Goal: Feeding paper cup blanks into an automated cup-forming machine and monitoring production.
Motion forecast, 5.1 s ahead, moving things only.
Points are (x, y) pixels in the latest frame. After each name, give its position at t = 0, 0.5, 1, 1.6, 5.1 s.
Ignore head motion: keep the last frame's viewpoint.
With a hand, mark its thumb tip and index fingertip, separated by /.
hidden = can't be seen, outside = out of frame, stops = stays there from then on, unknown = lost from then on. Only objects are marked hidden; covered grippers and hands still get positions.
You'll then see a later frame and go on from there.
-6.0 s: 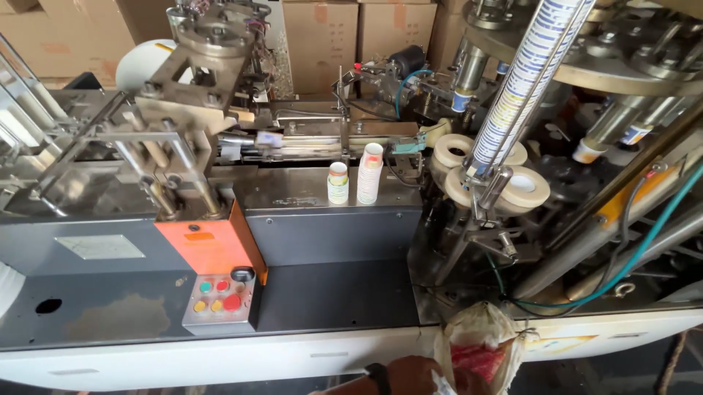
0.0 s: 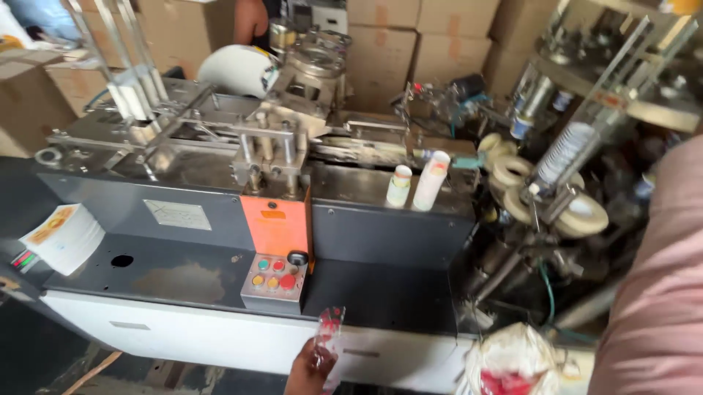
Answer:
clear plastic sleeve with red print: (327, 335) (331, 318) (334, 351) outside (290, 372)
long stack of blue-and-white paper cups: hidden (452, 177) (415, 295) (343, 324) (299, 393)
left hand: (336, 353)/(328, 335) (341, 339)/(326, 319) (355, 352)/(338, 322) (358, 353)/(336, 317) (283, 379)/(289, 358)

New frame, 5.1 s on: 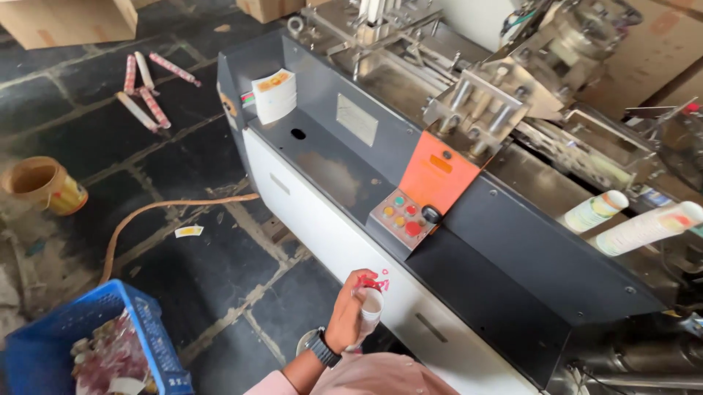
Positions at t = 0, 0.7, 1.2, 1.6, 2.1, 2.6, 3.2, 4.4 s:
clear plastic sleeve with red print: (371, 291) (260, 248) (195, 181) (244, 203) (256, 214) (299, 214) (296, 192) (283, 160)
long stack of blue-and-white paper cups: (368, 311) hidden hidden hidden (249, 246) (267, 243) (288, 239) (244, 200)
short stack of blue-and-white paper cups: hidden (248, 222) (139, 157) (195, 188) hidden hidden hidden hidden
left hand: (364, 291)/(375, 279) (248, 238)/(275, 235) (175, 180)/(209, 180) (217, 190)/(243, 194) (274, 225)/(279, 228) (298, 229)/(294, 210) (302, 209)/(294, 218) (267, 161)/(276, 147)

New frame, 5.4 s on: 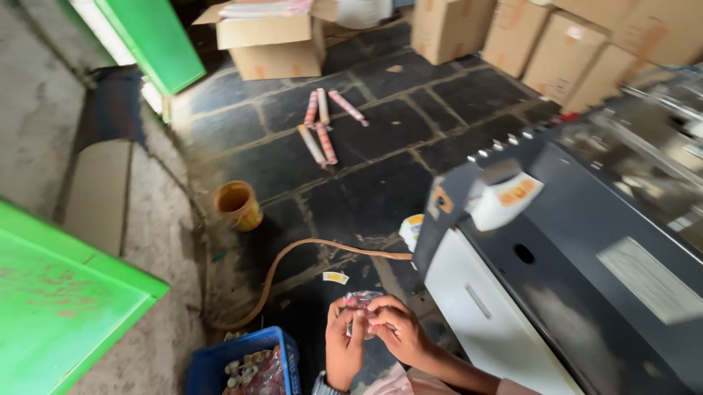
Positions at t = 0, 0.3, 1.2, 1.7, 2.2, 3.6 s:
clear plastic sleeve with red print: (361, 307) (349, 288) (343, 182) (311, 131) (311, 131) hidden
long stack of blue-and-white paper cups: (341, 350) (315, 346) (341, 175) (307, 121) (307, 121) hidden
short stack of blue-and-white paper cups: hidden hidden (346, 190) (317, 147) (317, 147) hidden
left hand: (361, 314)/(369, 316) (342, 285)/(345, 284) (293, 239)/(287, 239) (252, 159)/(250, 158) (214, 133)/(209, 133) (44, 149)/(48, 152)
right hand: (369, 327)/(374, 320) (356, 292)/(358, 291) (343, 183)/(343, 191) (323, 165)/(329, 166) (274, 107)/(276, 109) (69, 62)/(71, 60)

